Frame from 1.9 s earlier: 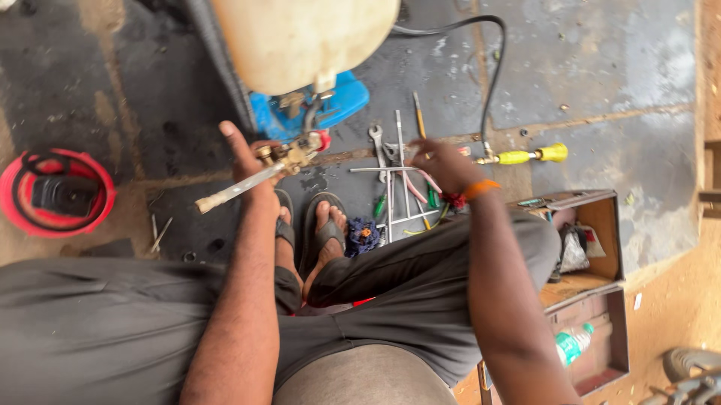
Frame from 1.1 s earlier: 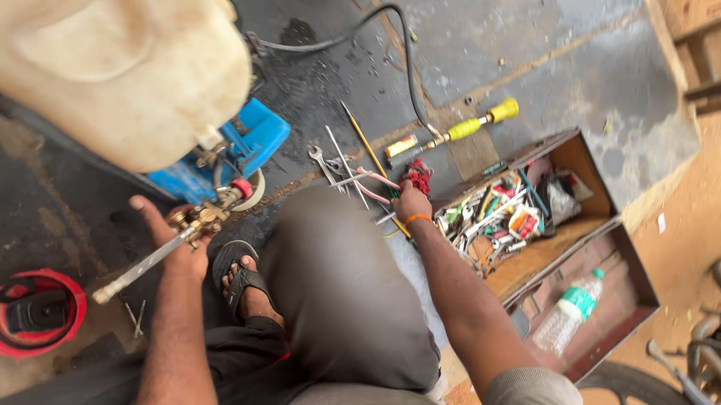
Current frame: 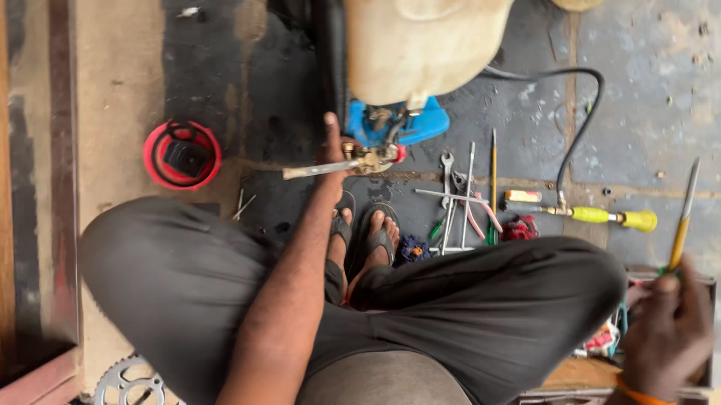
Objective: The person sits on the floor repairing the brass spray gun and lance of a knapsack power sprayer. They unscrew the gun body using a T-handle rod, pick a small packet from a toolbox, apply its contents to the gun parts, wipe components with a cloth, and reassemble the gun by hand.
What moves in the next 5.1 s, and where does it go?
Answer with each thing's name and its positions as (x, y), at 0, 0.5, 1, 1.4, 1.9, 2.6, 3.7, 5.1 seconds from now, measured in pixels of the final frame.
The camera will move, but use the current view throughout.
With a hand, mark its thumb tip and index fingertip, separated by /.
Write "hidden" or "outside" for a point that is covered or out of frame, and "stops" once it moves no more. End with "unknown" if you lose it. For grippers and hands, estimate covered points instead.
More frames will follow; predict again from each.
brass spray gun valve with short tube: (356, 164) (369, 160) (373, 161) (374, 163) (374, 160) stops
screwdriver with green handle and yellow shaft: (678, 247) (444, 163) (445, 166) (445, 157) (447, 159) (449, 152) (447, 151) (441, 158)
left hand: (330, 117)/(360, 150) (349, 109)/(373, 147) (355, 112)/(378, 147) (356, 112)/(377, 148) (356, 107)/(378, 143) (352, 104)/(376, 141) (362, 106)/(379, 141) (359, 107)/(376, 142)
right hand: (661, 285)/(657, 278) (454, 179)/(464, 162) (457, 183)/(467, 166) (456, 169)/(455, 152) (459, 164)/(458, 153) (446, 140)/(448, 158) (448, 147)/(455, 159) (441, 159)/(450, 156)

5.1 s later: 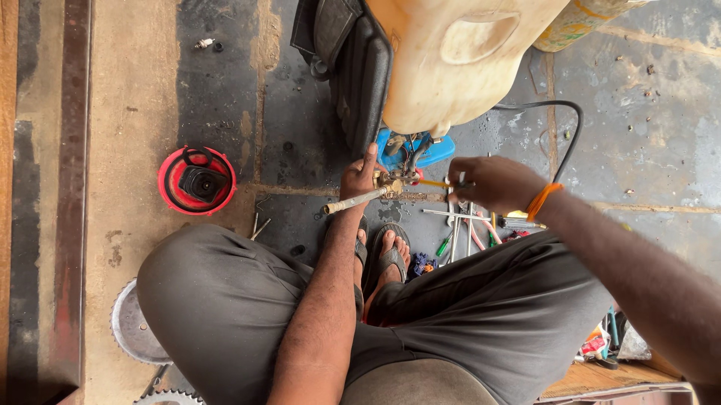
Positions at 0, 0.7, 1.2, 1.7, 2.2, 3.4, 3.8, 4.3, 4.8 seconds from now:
screwdriver with green handle and yellow shaft: (449, 187) (453, 182) (450, 186) (448, 180) (439, 177) (455, 207) (455, 206) (452, 202) (447, 201)
right hand: (450, 188)/(458, 184) (453, 176)/(446, 187) (444, 177)/(445, 195) (458, 183)/(457, 179) (458, 185)/(455, 179) (462, 218)/(459, 204) (466, 219)/(465, 203) (480, 218)/(458, 198) (478, 215)/(454, 197)

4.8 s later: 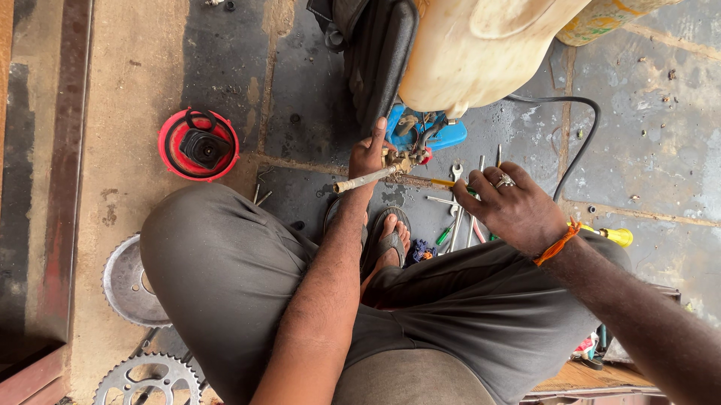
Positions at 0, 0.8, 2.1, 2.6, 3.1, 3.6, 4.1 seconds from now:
screwdriver with green handle and yellow shaft: (454, 185) (462, 184) (466, 186) (464, 192) stops
right hand: (484, 202)/(462, 181) (471, 192)/(471, 182) (476, 183)/(474, 190) (464, 183)/(467, 201) (463, 188)/(457, 202) (464, 207)/(459, 210) (462, 198)/(456, 200)

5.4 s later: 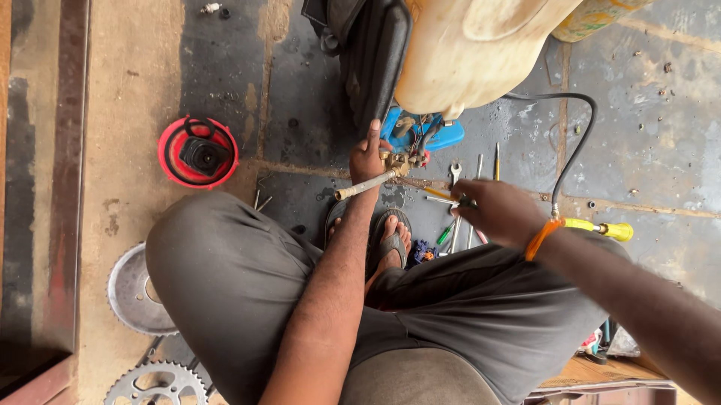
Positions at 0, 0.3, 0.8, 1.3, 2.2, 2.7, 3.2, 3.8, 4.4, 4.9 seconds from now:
brass spray gun valve with short tube: (389, 175) (388, 175) (384, 174) (354, 172) (367, 164) (379, 163) (380, 159) (376, 160) (386, 151) (390, 155)
screwdriver with green handle and yellow shaft: (452, 199) (450, 192) (480, 199) hidden hidden hidden hidden hidden hidden hidden
steel T-handle socket wrench: (454, 237) (454, 237) (454, 237) hidden hidden (652, 199) (516, 159) (510, 151) (505, 174) (505, 185)
left hand: (377, 115)/(390, 148) (378, 113)/(389, 148) (368, 115)/(386, 148) (342, 130)/(362, 154) (355, 130)/(374, 149) (366, 120)/(385, 146) (357, 116)/(381, 147) (370, 114)/(381, 148) (389, 106)/(393, 127) (388, 112)/(394, 124)
right hand: (456, 206)/(458, 189) (460, 210)/(448, 182) (486, 198)/(482, 202) (472, 257)/(470, 263) (513, 222)/(503, 232) outside/(672, 198) (720, 120)/(607, 150) (666, 110)/(609, 67) (578, 152)/(584, 158) (596, 168)/(591, 175)

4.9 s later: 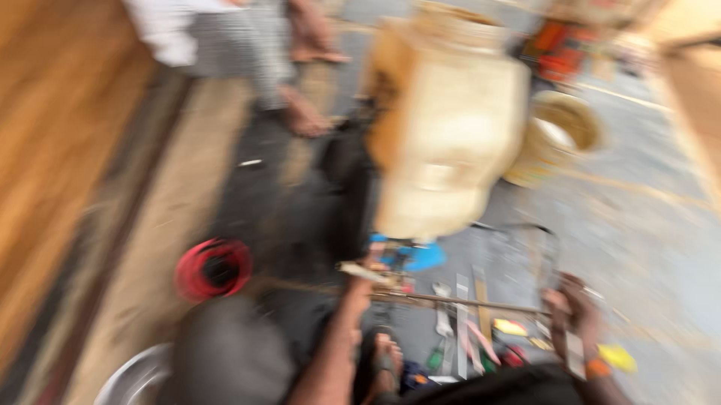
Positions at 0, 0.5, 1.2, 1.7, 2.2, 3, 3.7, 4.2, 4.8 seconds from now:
brass spray gun valve with short tube: (381, 279) (388, 277) (389, 278) (391, 289) (376, 287) (381, 291) (389, 289) (380, 289) (402, 297)
steel T-handle socket wrench: (479, 305) (481, 305) (481, 290) (490, 300) (487, 276) (487, 267) (487, 278) (482, 278) (490, 280)
left hand: (379, 243)/(384, 252) (388, 243)/(388, 270) (380, 242)/(387, 268) (381, 252)/(387, 277) (369, 255)/(375, 274) (376, 257)/(378, 279) (388, 258)/(383, 282) (382, 256)/(379, 275) (395, 266)/(394, 288)
right hand: (555, 291)/(554, 298) (563, 285)/(552, 318) (535, 265)/(575, 276) (559, 279)/(561, 294) (577, 249)/(563, 271) (525, 246)/(562, 242) (562, 266)/(554, 247) (539, 266)/(546, 272) (530, 264)/(581, 269)

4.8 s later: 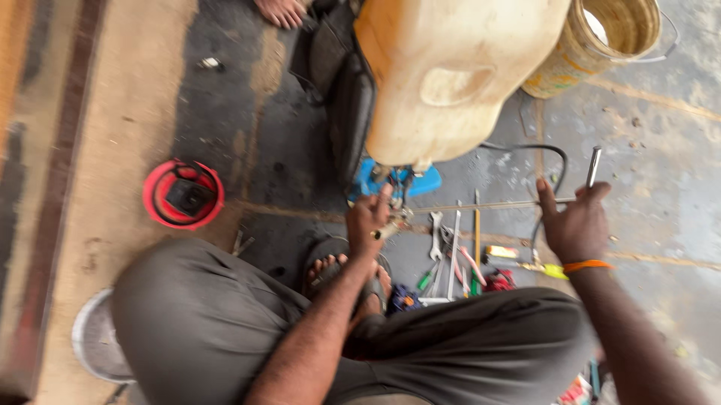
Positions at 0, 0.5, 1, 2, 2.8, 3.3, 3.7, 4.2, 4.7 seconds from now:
brass spray gun valve with short tube: (394, 224) (378, 216) (374, 212) (381, 220) (375, 216) (374, 214) (373, 212) (370, 212) (380, 211)
steel T-handle socket wrench: (491, 205) (486, 198) (487, 202) (486, 210) (518, 213) (491, 206) (489, 205) (487, 199) (486, 213)
left hand: (388, 191)/(386, 214) (374, 174)/(374, 204) (363, 169)/(368, 201) (368, 182)/(376, 209) (354, 177)/(372, 203) (349, 174)/(371, 202) (348, 174)/(368, 200) (358, 175)/(366, 198) (375, 177)/(375, 205)
right hand: (540, 190)/(595, 195) (590, 190)/(564, 174) (551, 191)/(561, 185) (598, 176)/(571, 200) (686, 208)/(643, 170) (647, 189)/(591, 155) (637, 191)/(594, 164) (606, 175)/(568, 159) (587, 167)/(569, 199)

